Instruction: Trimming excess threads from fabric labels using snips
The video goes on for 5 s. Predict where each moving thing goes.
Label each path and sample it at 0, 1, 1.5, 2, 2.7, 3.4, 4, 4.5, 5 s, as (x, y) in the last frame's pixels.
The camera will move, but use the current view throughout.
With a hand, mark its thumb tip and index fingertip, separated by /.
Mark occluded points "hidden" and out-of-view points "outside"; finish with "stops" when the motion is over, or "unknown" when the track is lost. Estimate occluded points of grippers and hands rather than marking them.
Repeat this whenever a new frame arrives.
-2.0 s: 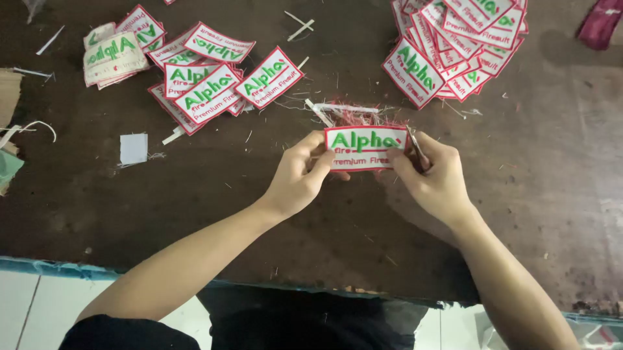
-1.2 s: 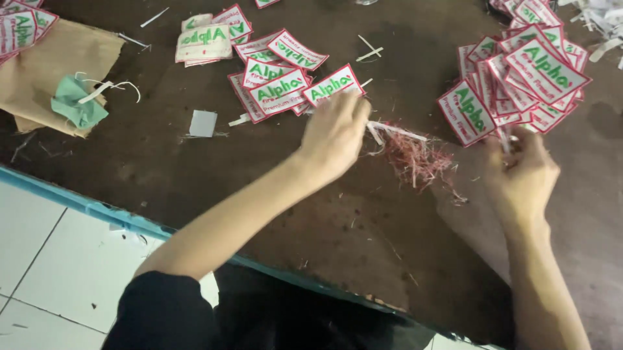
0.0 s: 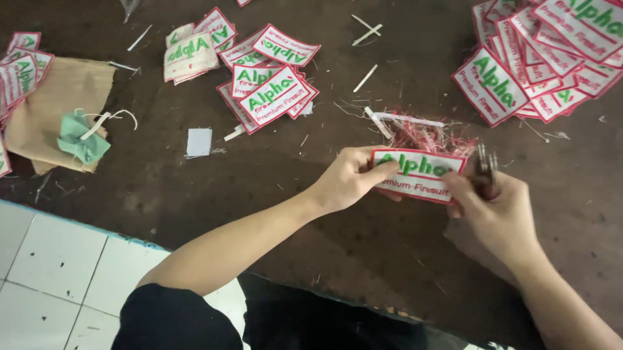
red-bordered Alpha fabric label: (418, 176) (411, 187) (417, 164) (420, 158) (429, 153) (427, 157) (423, 172) (417, 144) (418, 147)
metal thread snips: (486, 172) (487, 170) (490, 166) (425, 183) (435, 178) (431, 181) (411, 202) (440, 177) (437, 180)
left hand: (400, 165)/(409, 171) (390, 164)/(396, 176) (387, 155)/(413, 159) (390, 157)/(421, 162) (401, 173)/(408, 179) (398, 168)/(403, 174) (394, 162)/(387, 179) (390, 163)/(387, 164) (392, 164)/(405, 151)
right hand: (446, 176)/(460, 209) (453, 169)/(456, 194) (469, 176)/(502, 153) (416, 194)/(435, 171) (422, 188)/(450, 171) (424, 194)/(447, 176) (407, 210)/(421, 197) (428, 186)/(453, 171) (424, 189)/(451, 172)

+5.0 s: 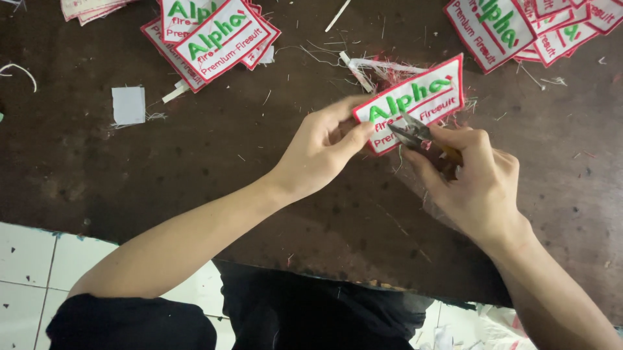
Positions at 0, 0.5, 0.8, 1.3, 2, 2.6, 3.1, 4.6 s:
red-bordered Alpha fabric label: (412, 106) (417, 120) (407, 120) (399, 126) (405, 126) (407, 111) (416, 134) (411, 127)
metal thread snips: (425, 142) (423, 143) (417, 142) (415, 141) (412, 143) (437, 138) (421, 149) (444, 141)
left hand: (376, 127)/(390, 109) (378, 127)/(390, 141) (376, 129)/(391, 141) (375, 126)/(365, 153) (384, 136)/(392, 145) (374, 123)/(392, 112) (382, 138)/(396, 130) (377, 134)/(396, 127)
right hand: (409, 153)/(442, 132) (405, 155)/(442, 134) (414, 156)/(435, 132) (425, 152)/(428, 136) (410, 157)/(427, 135) (422, 150)/(452, 129) (410, 156)/(437, 149) (425, 149)/(457, 128)

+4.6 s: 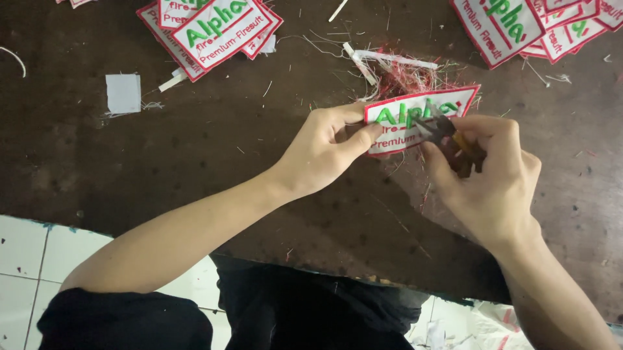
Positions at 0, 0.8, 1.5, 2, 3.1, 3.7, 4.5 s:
red-bordered Alpha fabric label: (417, 122) (411, 121) (408, 147) (415, 154) (397, 117) (404, 135) (408, 164)
metal thread snips: (449, 137) (447, 135) (439, 126) (480, 111) (450, 135) (425, 141) (461, 154)
left hand: (382, 128)/(401, 121) (384, 134)/(404, 122) (387, 152)/(414, 147) (388, 160)/(423, 138) (372, 118)/(394, 100) (385, 134)/(410, 122) (392, 158)/(417, 156)
right hand: (428, 145)/(463, 124) (438, 144)/(460, 122) (463, 128)/(444, 130) (502, 113)/(484, 109) (433, 145)/(452, 125) (414, 156)/(434, 145) (426, 144)/(442, 151)

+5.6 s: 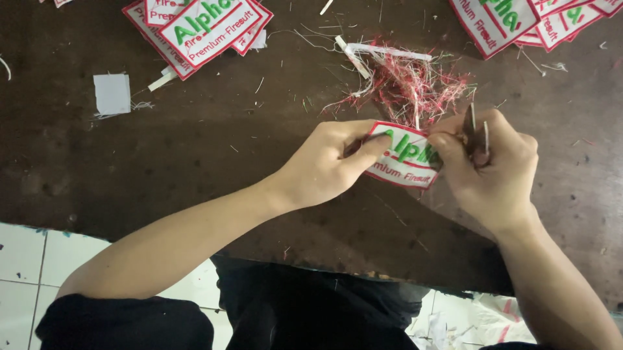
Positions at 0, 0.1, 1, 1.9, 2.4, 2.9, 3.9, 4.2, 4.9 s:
red-bordered Alpha fabric label: (407, 156) (405, 154) (405, 135) (388, 100) (379, 99) (388, 102) (393, 116) (400, 134) (380, 104)
metal thread snips: (477, 139) (461, 153) (444, 145) (398, 184) (421, 144) (416, 145) (434, 151) (417, 150) (437, 145)
left hand: (391, 140)/(397, 156) (390, 144)/(392, 160) (378, 132)/(377, 148) (371, 109)/(375, 106) (365, 110)/(366, 101) (379, 128)/(392, 110) (384, 139)/(394, 125) (390, 157)/(405, 135) (370, 123)/(384, 121)
right hand: (442, 135)/(448, 138) (437, 132)/(444, 134) (446, 149)/(449, 136) (378, 201)/(384, 163) (407, 159)/(429, 144) (407, 155)/(425, 149) (408, 149)/(436, 123) (402, 158)/(425, 132) (414, 159)/(437, 127)

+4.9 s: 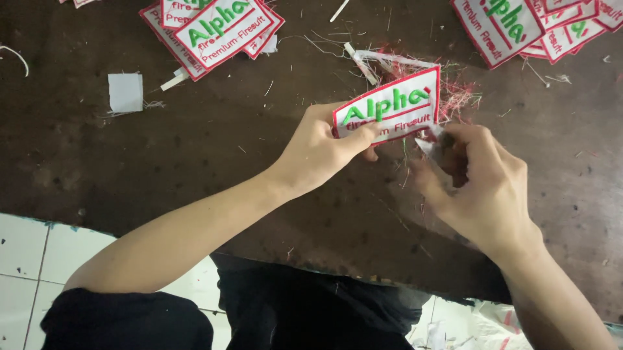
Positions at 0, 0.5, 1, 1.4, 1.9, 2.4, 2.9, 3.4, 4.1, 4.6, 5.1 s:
red-bordered Alpha fabric label: (389, 109) (396, 111) (407, 109) (374, 104) (378, 113) (381, 118) (384, 118) (386, 118) (372, 103) (383, 115) (382, 114)
metal thread snips: (443, 151) (435, 154) (463, 124) (423, 183) (450, 140) (452, 137) (470, 138) (431, 183) (438, 151) (429, 155) (426, 161)
left hand: (379, 127)/(393, 126) (381, 124)/(401, 117) (397, 152)/(410, 129) (373, 108)/(392, 116) (384, 130)/(397, 129) (386, 134)/(399, 133) (384, 129)/(401, 133) (384, 123)/(403, 128) (369, 107)/(394, 112) (380, 117)/(401, 137) (380, 117)/(404, 134)
right hand: (420, 164)/(444, 133) (417, 155)/(432, 155) (435, 129)/(429, 140) (420, 188)/(428, 179) (427, 141)/(456, 129) (425, 142)/(457, 130) (448, 139)/(464, 128) (424, 184)/(412, 173) (427, 162)/(447, 139) (415, 165)/(430, 148) (414, 169)/(432, 156)

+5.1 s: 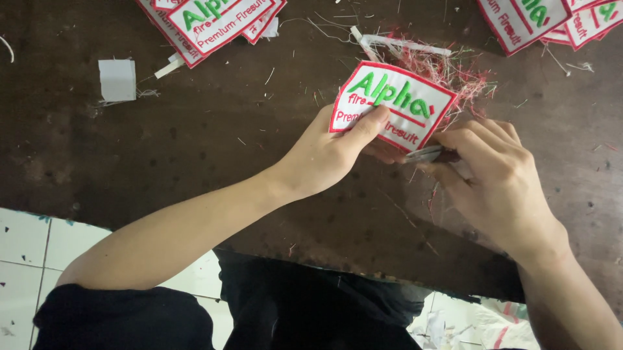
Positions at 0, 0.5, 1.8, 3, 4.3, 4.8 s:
red-bordered Alpha fabric label: (392, 105) (391, 104) (398, 122) (431, 110) (422, 111) (432, 106)
metal thread snips: (436, 155) (440, 155) (477, 147) (524, 125) (424, 157) (428, 156)
left hand: (390, 109)/(414, 127) (387, 113)/(412, 117) (403, 126)/(420, 129) (373, 87)/(374, 105) (393, 130)/(409, 99) (387, 122)/(390, 119)
right hand: (423, 163)/(443, 150) (420, 169)/(439, 149) (441, 140)/(448, 154) (485, 116)/(493, 136) (415, 170)/(442, 190) (423, 168)/(434, 173)

